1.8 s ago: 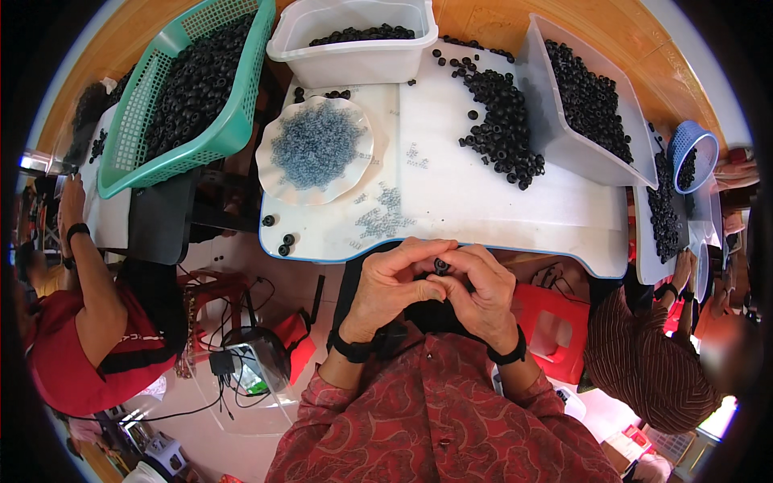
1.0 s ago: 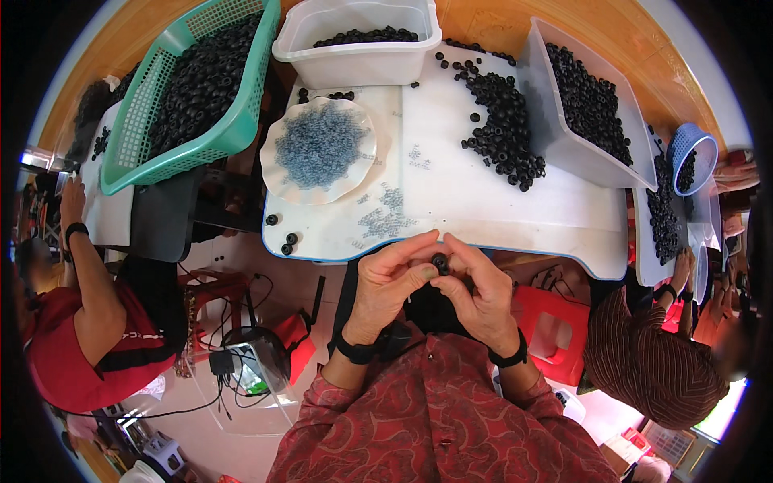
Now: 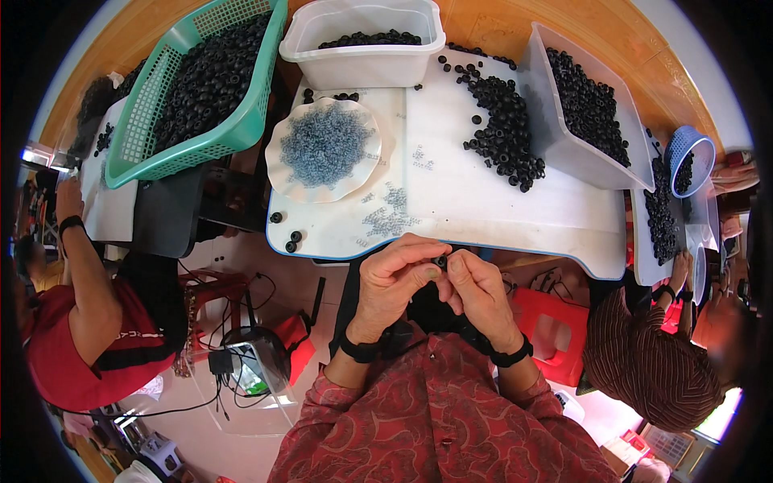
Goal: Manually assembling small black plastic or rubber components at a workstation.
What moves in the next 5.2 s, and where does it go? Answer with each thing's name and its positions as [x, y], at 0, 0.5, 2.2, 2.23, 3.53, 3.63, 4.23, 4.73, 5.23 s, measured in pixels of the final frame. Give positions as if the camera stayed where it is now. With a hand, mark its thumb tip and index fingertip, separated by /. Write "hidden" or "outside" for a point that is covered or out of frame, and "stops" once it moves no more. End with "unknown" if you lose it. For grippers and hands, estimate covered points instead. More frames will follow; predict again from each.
small black round cap: [441, 262] [442, 262] [438, 255] [438, 255] [445, 272] [443, 274] [437, 282] [424, 274] [423, 266]
left hand: [435, 270]/[442, 248] [442, 271]/[444, 253] [425, 244]/[441, 240] [423, 244]/[441, 240] [445, 284]/[446, 255] [443, 289]/[444, 259] [435, 296]/[438, 266] [417, 286]/[425, 258] [413, 270]/[424, 248]
right hand: [454, 259]/[444, 280] [448, 266]/[452, 271] [452, 258]/[451, 248] [452, 258]/[451, 248] [465, 274]/[460, 266] [465, 277]/[459, 268] [466, 288]/[460, 277] [462, 285]/[458, 274] [454, 280]/[448, 269]

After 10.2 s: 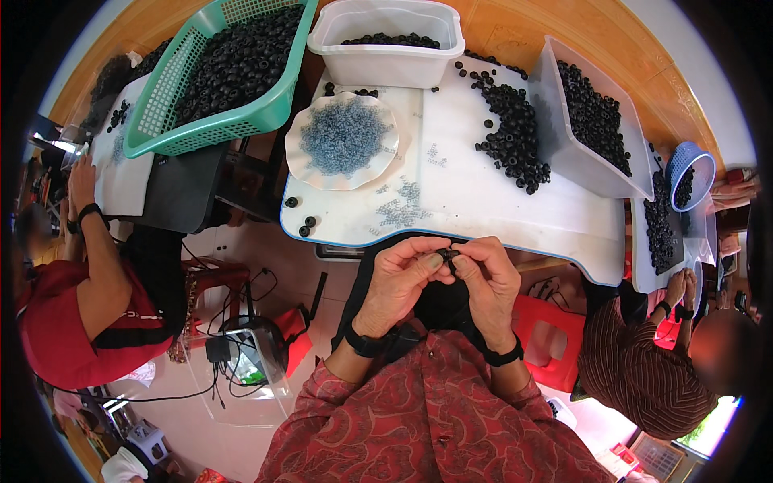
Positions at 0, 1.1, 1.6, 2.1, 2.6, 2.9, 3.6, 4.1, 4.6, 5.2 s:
left hand: [433, 258]/[443, 239] [435, 260]/[443, 244] [437, 259]/[442, 243] [433, 259]/[442, 246] [443, 263]/[448, 250] [445, 263]/[451, 251] [412, 254]/[433, 238] [417, 260]/[435, 242] [433, 268]/[440, 238] [434, 262]/[441, 239]
right hand: [458, 259]/[458, 248] [455, 260]/[457, 252] [455, 258]/[458, 249] [451, 268]/[449, 257] [453, 271]/[453, 263] [453, 272]/[453, 261] [451, 271]/[453, 259] [449, 266]/[449, 248] [446, 274]/[437, 259] [443, 273]/[441, 257]

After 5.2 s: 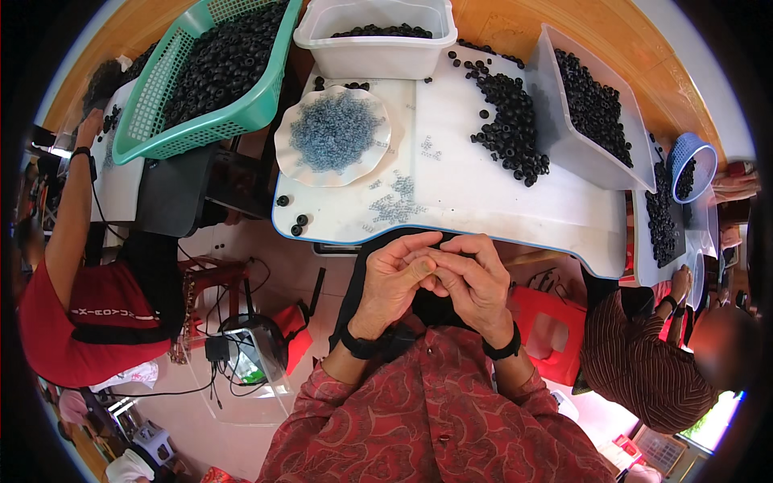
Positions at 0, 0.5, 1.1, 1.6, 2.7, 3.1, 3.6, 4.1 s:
small black round cap: hidden hidden [426, 253] [433, 253] [416, 247] [416, 252] [419, 258] [422, 270]
left hand: [430, 259]/[437, 234] [427, 257]/[439, 239] [411, 250]/[432, 237] [424, 256]/[436, 238] [396, 240]/[419, 231] [395, 246]/[411, 239] [398, 250]/[412, 246] [405, 251]/[423, 255]
right hand: [439, 270]/[436, 253] [439, 266]/[442, 256] [422, 279]/[442, 231] [406, 261]/[422, 228] [425, 275]/[436, 232] [430, 271]/[433, 243] [435, 273]/[439, 251] [429, 279]/[428, 257]

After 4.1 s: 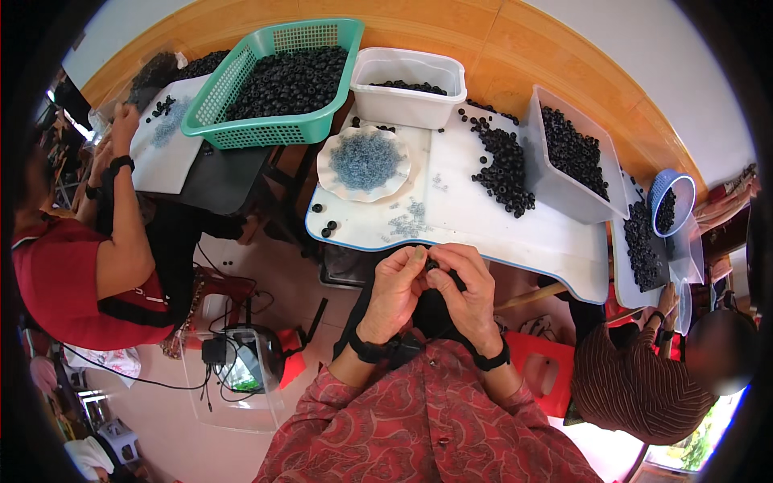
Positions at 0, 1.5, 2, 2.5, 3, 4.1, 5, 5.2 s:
small black round cap: [431, 264] [442, 265] [451, 263] [455, 267] stops
left hand: [418, 248]/[433, 253] [434, 249]/[443, 263] [450, 281]/[452, 235] [453, 286]/[457, 245] [447, 262]/[452, 260] [446, 258]/[451, 260] stops
right hand: [436, 273]/[437, 252] [436, 276]/[442, 250] [445, 272]/[453, 249] [448, 277]/[458, 255] [447, 279]/[453, 250] [449, 276]/[460, 264] [448, 274]/[460, 265] [447, 277]/[457, 257]

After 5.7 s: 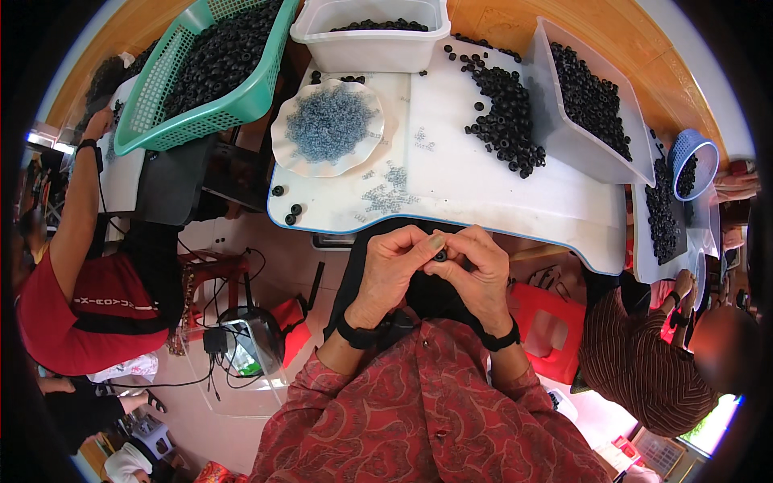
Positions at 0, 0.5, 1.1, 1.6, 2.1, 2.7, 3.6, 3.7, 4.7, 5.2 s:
left hand: [436, 238]/[437, 254] [413, 229]/[433, 248] [445, 278]/[444, 218] [449, 280]/[450, 230] [454, 277]/[455, 230] [433, 249]/[435, 226] [435, 246]/[432, 223] [435, 246]/[432, 222] [442, 279]/[446, 226] [443, 266]/[443, 236]
right hand: [431, 266]/[438, 234] [431, 266]/[439, 237] [433, 263]/[445, 238] [434, 264]/[446, 248] [440, 260]/[450, 242] [431, 261]/[442, 236] [429, 260]/[437, 230] [429, 260]/[436, 230] [435, 261]/[444, 234] [438, 258]/[448, 228]

